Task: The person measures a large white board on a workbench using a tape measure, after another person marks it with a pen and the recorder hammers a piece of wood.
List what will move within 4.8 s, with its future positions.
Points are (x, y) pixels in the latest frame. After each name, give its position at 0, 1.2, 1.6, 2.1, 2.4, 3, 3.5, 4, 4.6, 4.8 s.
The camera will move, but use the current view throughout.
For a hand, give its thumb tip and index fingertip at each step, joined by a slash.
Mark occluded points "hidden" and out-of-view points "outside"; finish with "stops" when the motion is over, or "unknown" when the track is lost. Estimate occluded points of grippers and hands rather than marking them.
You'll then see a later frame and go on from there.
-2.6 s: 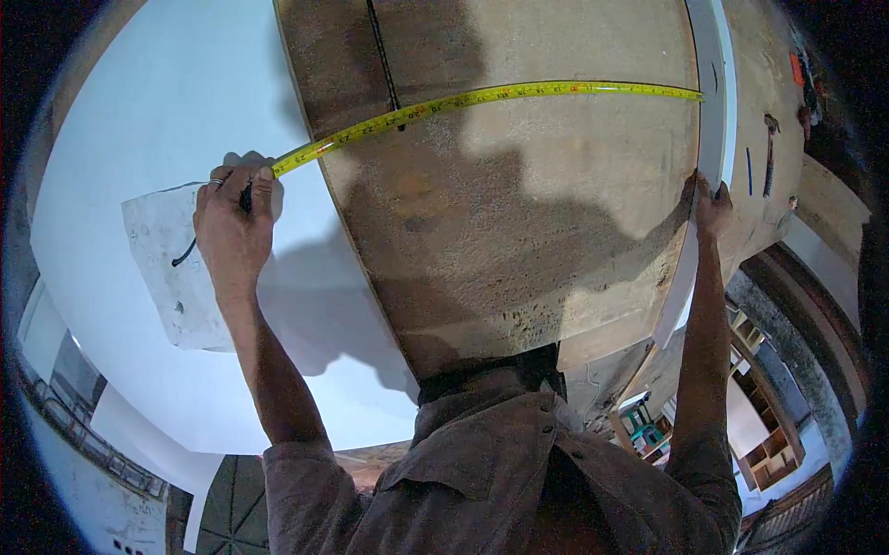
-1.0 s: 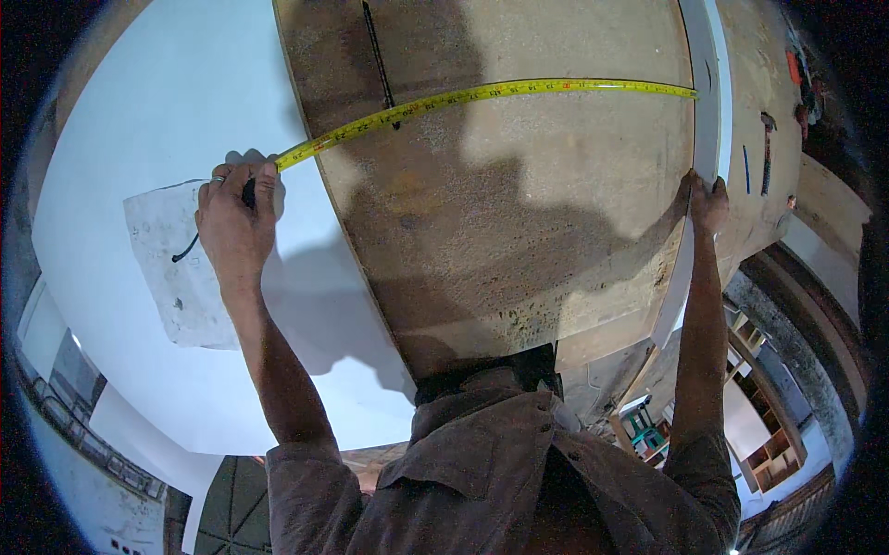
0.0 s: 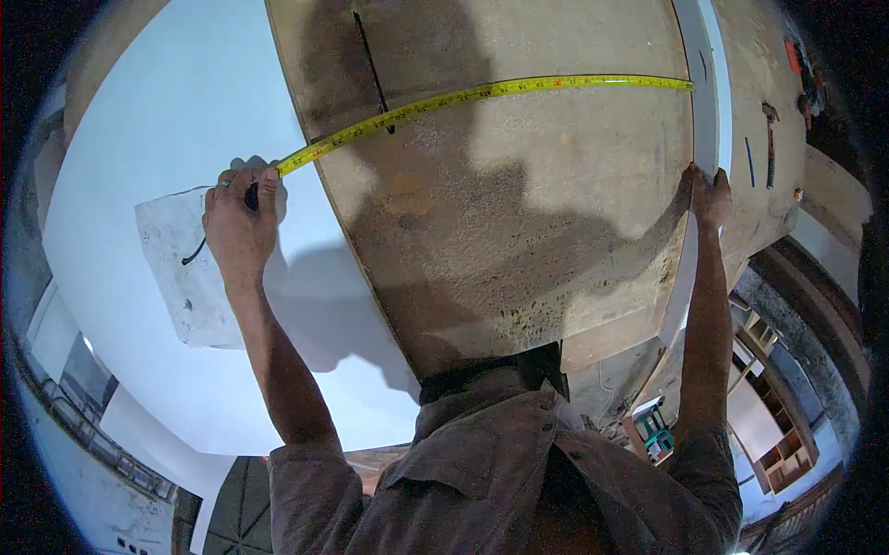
yellow tape measure: (253, 196) (248, 182) (249, 174) (252, 180) (249, 194) (255, 183) (257, 177) (258, 175) (255, 182) (251, 185)
long white wooden guide board: (710, 94) (701, 91) (704, 89) (695, 75) (689, 72) (702, 84) (702, 78) (705, 75) (705, 84) (704, 84)
right hand: (693, 165)/(709, 168) (674, 166)/(702, 155) (672, 161)/(703, 147) (670, 153)/(699, 133) (664, 149)/(695, 130) (673, 161)/(700, 148) (673, 153)/(702, 137) (672, 154)/(698, 136) (674, 162)/(702, 148) (672, 164)/(700, 151)

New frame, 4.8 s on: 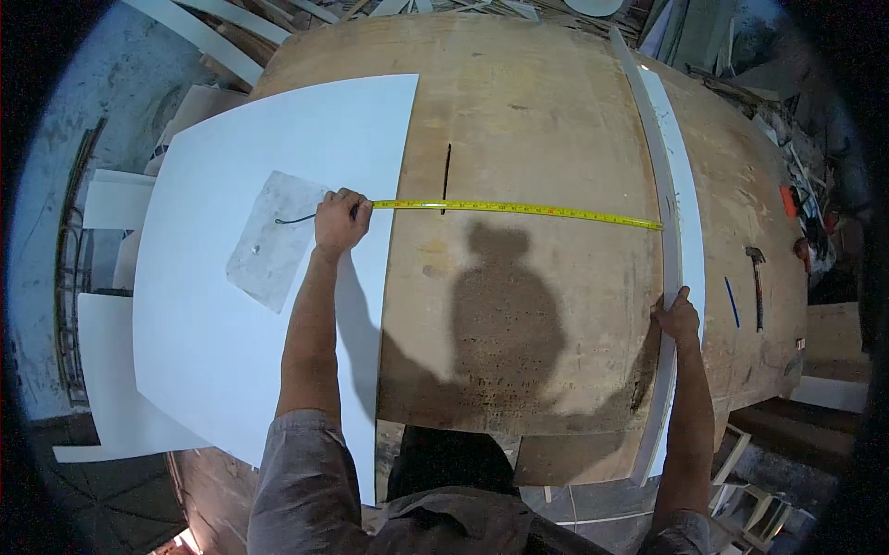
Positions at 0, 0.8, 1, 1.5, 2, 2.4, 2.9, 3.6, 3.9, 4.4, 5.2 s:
long white wooden guide board: (681, 233) (682, 235) (681, 235) (684, 240) (686, 240) (685, 242) (690, 246) stops
right hand: (655, 310)/(680, 296) (658, 300)/(681, 295) (665, 298)/(686, 294) (668, 304)/(690, 298) (671, 303)/(692, 298) (671, 306)/(691, 303) (673, 309)/(695, 315) (675, 309)/(692, 317) stops

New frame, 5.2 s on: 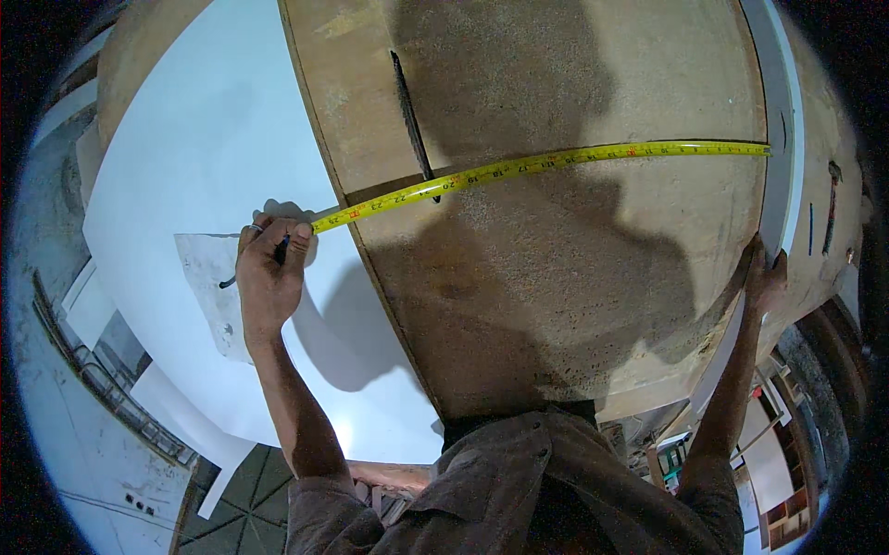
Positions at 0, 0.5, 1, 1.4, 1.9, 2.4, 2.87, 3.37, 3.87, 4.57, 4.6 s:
yellow tape measure: (282, 250) (280, 250) (279, 252) (280, 250) (279, 250) (278, 250) (279, 252) (262, 246) (575, 74) (532, 59) (536, 61)
long white wooden guide board: (785, 158) (785, 158) (784, 163) (785, 164) (786, 166) (784, 165) (785, 169) (771, 196) (775, 199) (770, 175) (767, 177)
left hand: (302, 225)/(301, 228) (303, 228)/(303, 227) (304, 228)/(301, 226) (303, 227)/(302, 230) (301, 227)/(300, 228) (302, 225)/(301, 227) (304, 229)/(304, 224) (279, 231)/(273, 239) (271, 206)/(274, 215) (273, 179)/(266, 196) (273, 179)/(265, 196)
right hand: (760, 242)/(774, 247) (760, 243)/(772, 248) (760, 243)/(773, 248) (760, 244)/(772, 247) (758, 242)/(775, 249) (760, 244)/(773, 248) (761, 248)/(775, 251) (745, 245)/(758, 244) (744, 222)/(764, 224) (735, 204)/(754, 199) (733, 202)/(752, 195)

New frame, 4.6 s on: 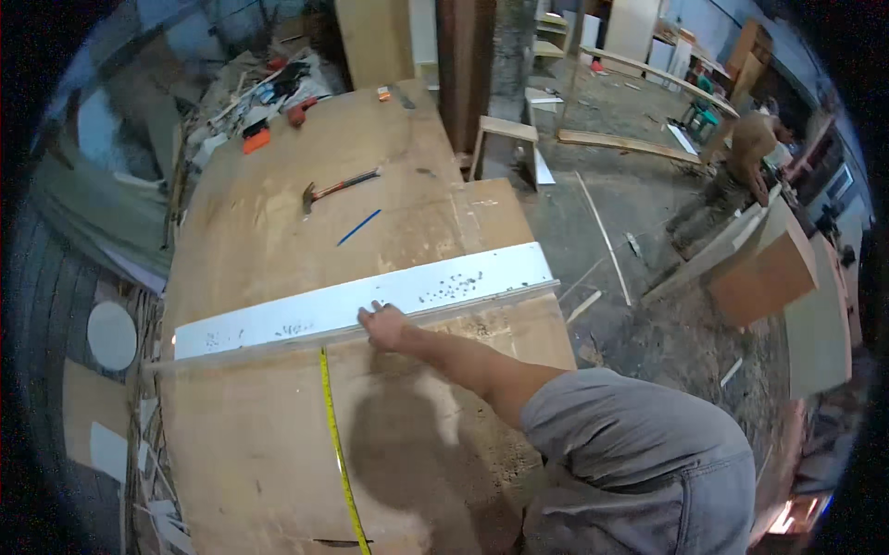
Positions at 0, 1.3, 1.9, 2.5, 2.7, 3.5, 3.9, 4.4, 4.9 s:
yellow tape measure: (338, 451) (334, 412) (333, 419) (330, 414) (334, 414) (335, 412) (336, 414) (330, 417) (354, 480)
long white wooden guide board: (347, 309) (374, 299) (373, 299) (370, 299) (369, 300) (372, 299) (374, 299) (367, 300) (355, 303)
left hand: outside outside outside outside (383, 554)/outside (380, 546)/(392, 554) (379, 547)/outside (373, 549)/outside outside

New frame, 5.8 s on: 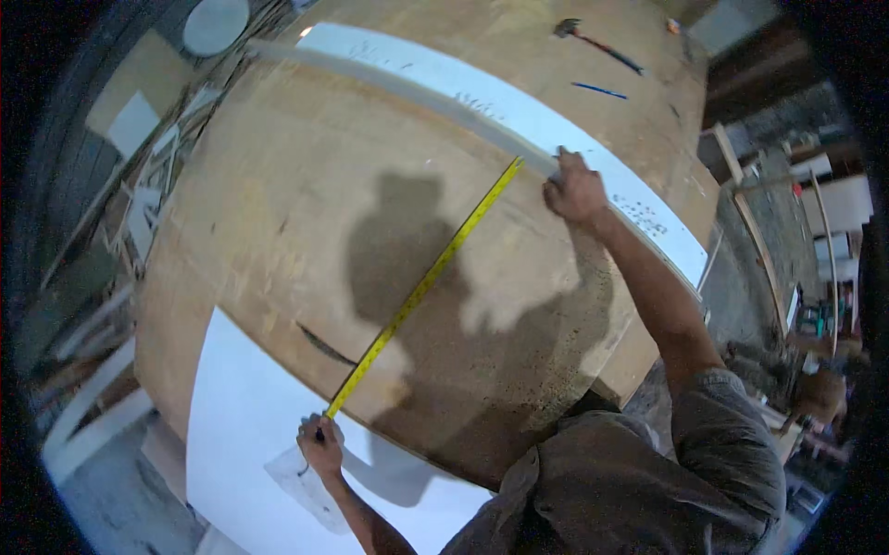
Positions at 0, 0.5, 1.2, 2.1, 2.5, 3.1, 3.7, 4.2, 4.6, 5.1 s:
long white wooden guide board: (536, 136) (515, 114) (542, 110) (541, 105) (542, 103) (541, 101) (541, 105) (542, 106) (535, 106) (525, 112)
right hand: (556, 185)/(567, 150) (561, 180)/(572, 146) (583, 171)/(598, 147) (578, 166)/(597, 152) (581, 164)/(601, 148) (581, 164)/(601, 152) (576, 164)/(601, 153) (576, 165)/(601, 152) (573, 163)/(596, 144) (562, 160)/(584, 151)

